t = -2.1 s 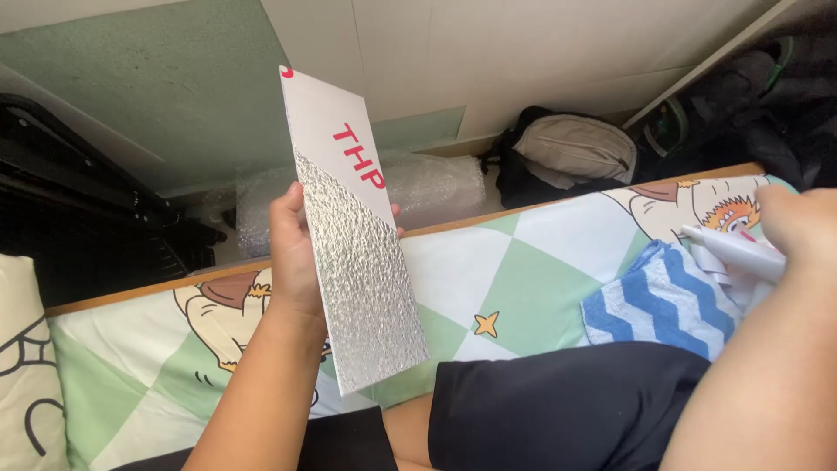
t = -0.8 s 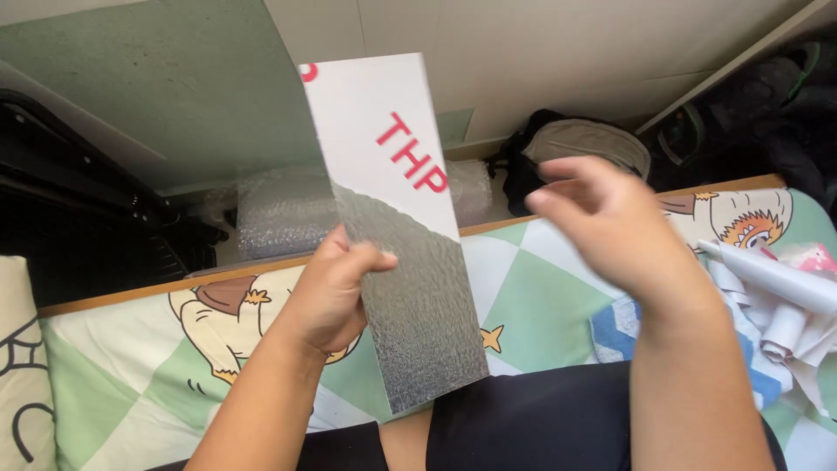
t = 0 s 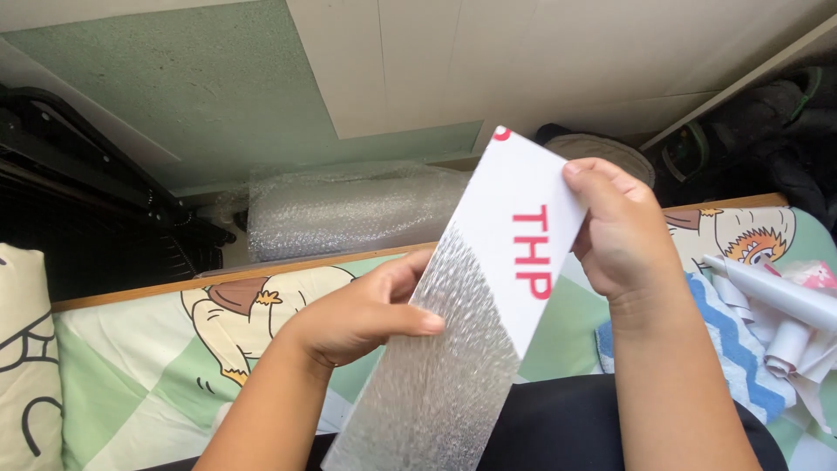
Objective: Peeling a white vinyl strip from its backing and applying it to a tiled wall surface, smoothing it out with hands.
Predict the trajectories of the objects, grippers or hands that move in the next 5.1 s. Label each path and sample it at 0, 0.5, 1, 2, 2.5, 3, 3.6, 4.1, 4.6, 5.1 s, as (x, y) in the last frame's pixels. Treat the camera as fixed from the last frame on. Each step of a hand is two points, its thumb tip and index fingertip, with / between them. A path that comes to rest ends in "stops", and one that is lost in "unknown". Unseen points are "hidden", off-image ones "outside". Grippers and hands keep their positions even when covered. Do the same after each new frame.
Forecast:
white strip with silver foil side: (460, 314) (352, 194) (328, 212) (331, 221) (331, 224) (338, 233) (337, 241) (341, 251) (349, 254) (347, 255)
white backing paper with red THP letters: (517, 222) (460, 202) (451, 234) (427, 218) (427, 219) (428, 210) (423, 210) (418, 208) stops
left hand: (442, 325)/(477, 259) (171, 250)/(311, 131) (288, 259)/(300, 150) (379, 299)/(330, 160) (375, 304)/(337, 160) (385, 327)/(331, 167) (404, 342)/(336, 155) (427, 338)/(327, 160) (437, 339)/(332, 163) (436, 343)/(332, 161)
right hand: (574, 173)/(561, 174) (517, 222)/(513, 201) (507, 245)/(507, 197) (417, 274)/(417, 262) (411, 285)/(416, 267) (422, 262)/(418, 267) (415, 274)/(418, 270) (430, 267)/(425, 269) (437, 263)/(429, 274) (445, 260)/(440, 275)

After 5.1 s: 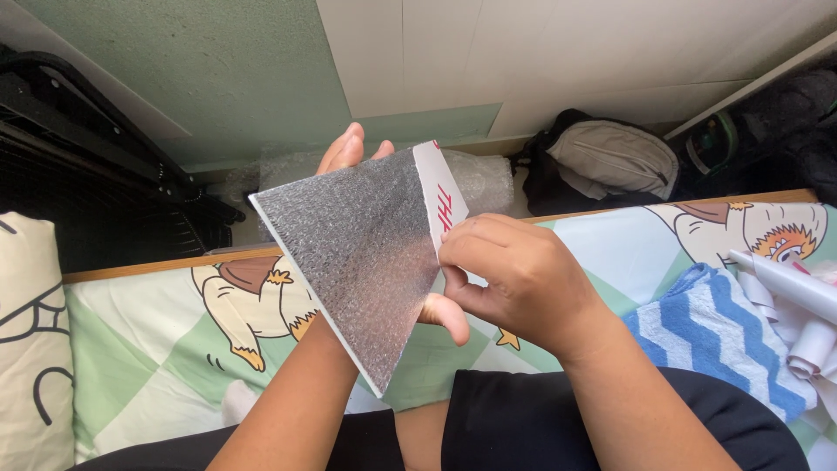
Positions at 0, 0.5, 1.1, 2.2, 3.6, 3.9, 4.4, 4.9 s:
white strip with silver foil side: (366, 246) (365, 246) (359, 247) (342, 246) (318, 240) (307, 238) (304, 223) (300, 206)
white backing paper with red THP letters: (439, 194) (443, 194) (445, 195) (448, 191) (453, 193) (456, 195) (460, 196) (470, 196)
left hand: (457, 341)/(354, 145) (455, 347)/(358, 144) (449, 344)/(354, 142) (418, 348)/(339, 138) (395, 341)/(316, 138) (368, 327)/(307, 134) (313, 308)/(289, 127) (241, 284)/(272, 123)
right hand: (466, 253)/(461, 270) (462, 257)/(457, 271) (444, 272)/(448, 267) (460, 257)/(460, 259) (467, 231)/(469, 239) (480, 223)/(471, 231) (502, 208)/(493, 218) (535, 202)/(530, 207)

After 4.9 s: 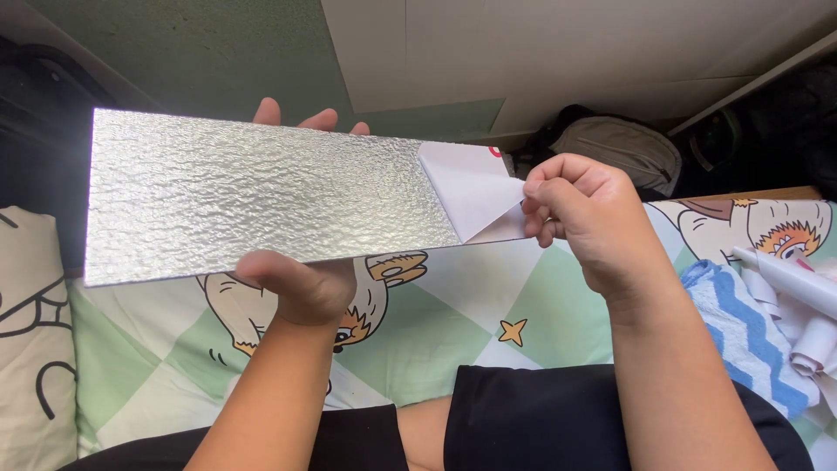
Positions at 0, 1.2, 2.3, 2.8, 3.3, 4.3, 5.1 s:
white strip with silver foil side: (301, 194) (284, 181) (314, 203) (353, 236) (342, 221) (319, 199) (441, 168)
white backing paper with red THP letters: (471, 187) (529, 149) (776, 191) (768, 233) (761, 272) (782, 292) (782, 292)
left hand: (242, 269)/(272, 111) (132, 239)/(218, 107) (150, 222)/(331, 102) (194, 205)/(402, 139) (211, 184)/(393, 131) (183, 190)/(290, 115) (299, 162)/(376, 216)
right hand: (536, 193)/(531, 198) (636, 148)/(634, 155) outside/(812, 142) unknown

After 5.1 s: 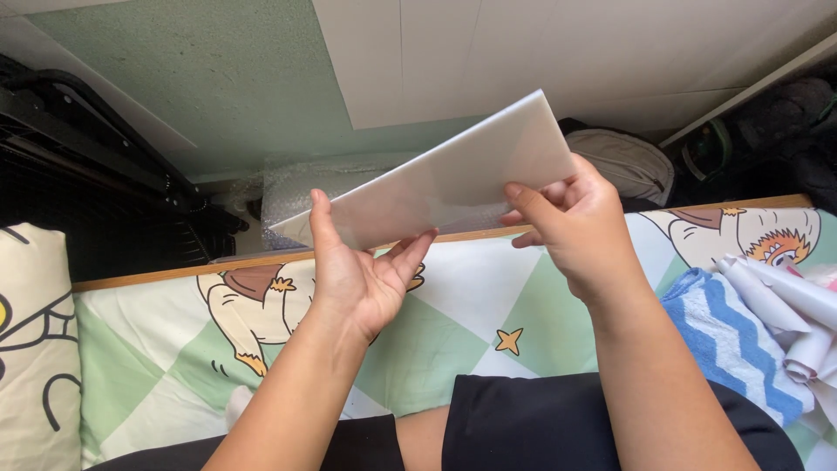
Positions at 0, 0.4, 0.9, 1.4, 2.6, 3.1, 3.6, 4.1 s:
white strip with silver foil side: (438, 183) (411, 220) (401, 191) (410, 192) (416, 168) (390, 176) (444, 187) (462, 197)
left hand: (303, 179)/(376, 229) (339, 176)/(361, 238) (329, 183)/(340, 200) (347, 204)/(334, 183) (355, 181)/(380, 194) (417, 236)/(372, 161) (471, 285)/(417, 182) (486, 302)/(455, 194)
right hand: (505, 184)/(523, 163) (506, 237)/(520, 125) (574, 153)/(563, 144) (599, 152)/(568, 148) (438, 307)/(423, 313) (462, 268)/(481, 171) (470, 256)/(450, 188) (462, 268)/(464, 181)

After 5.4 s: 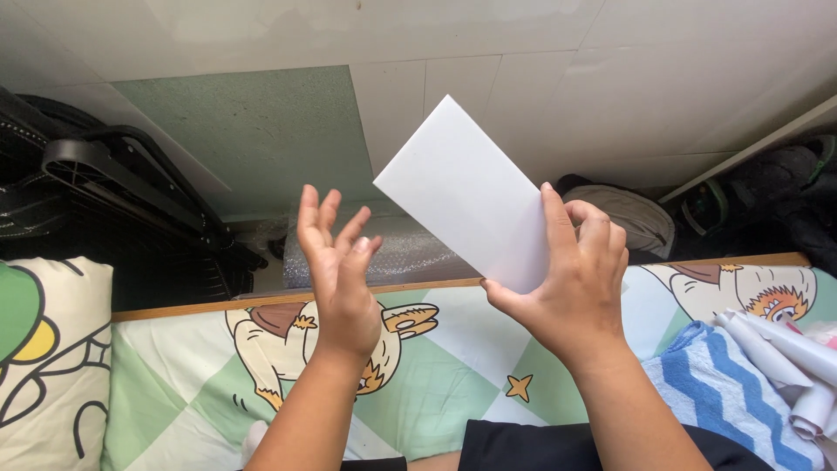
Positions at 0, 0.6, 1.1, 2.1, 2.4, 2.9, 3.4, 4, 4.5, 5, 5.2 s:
white strip with silver foil side: (477, 203) (461, 214) (422, 219) (442, 223) (455, 237) (461, 263) (468, 270) (431, 238) (435, 233) (425, 228) (433, 229)
left hand: (357, 244)/(312, 190) (464, 311)/(474, 272) (494, 300)/(357, 221) (436, 313)/(385, 198) (444, 326)/(405, 213) (436, 339)/(419, 229) (438, 343)/(430, 232) (416, 271)/(380, 217) (397, 277)/(386, 216) (389, 277)/(381, 213) (394, 279)/(389, 215)
right hand: (487, 285)/(549, 189) (467, 288)/(525, 204) (506, 267)/(475, 224) (533, 232)/(549, 163) (492, 279)/(508, 185) (572, 204)/(634, 157) (598, 191)/(575, 209) (468, 287)/(462, 255) (498, 275)/(480, 233) (511, 277)/(489, 240) (503, 281)/(478, 252)

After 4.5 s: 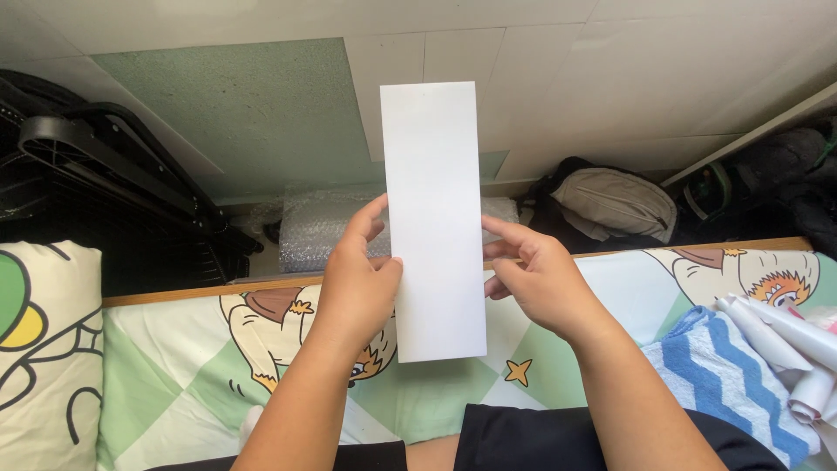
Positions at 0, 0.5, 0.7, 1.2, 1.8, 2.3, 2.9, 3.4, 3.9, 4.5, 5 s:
white strip with silver foil side: (434, 220) (424, 215) (432, 215) (441, 210) (449, 225) (509, 178) (457, 198) (438, 199) (433, 199) (408, 199) (446, 194)
left hand: (395, 265)/(383, 202) (387, 265)/(378, 199) (392, 267)/(386, 201) (395, 265)/(402, 197) (403, 271)/(412, 223) (340, 228)/(313, 213) (335, 232)/(327, 205) (319, 231)/(308, 206) (311, 236)/(288, 209) (297, 245)/(254, 209) (333, 238)/(309, 197)
right hand: (499, 263)/(481, 219) (513, 265)/(490, 227) (504, 269)/(478, 239) (502, 254)/(483, 233) (493, 262)/(491, 252) (491, 237)/(495, 232) (495, 232)/(503, 224) (547, 224)/(558, 201) (548, 225)/(549, 202) (527, 229)/(523, 215) (507, 214)/(570, 208)

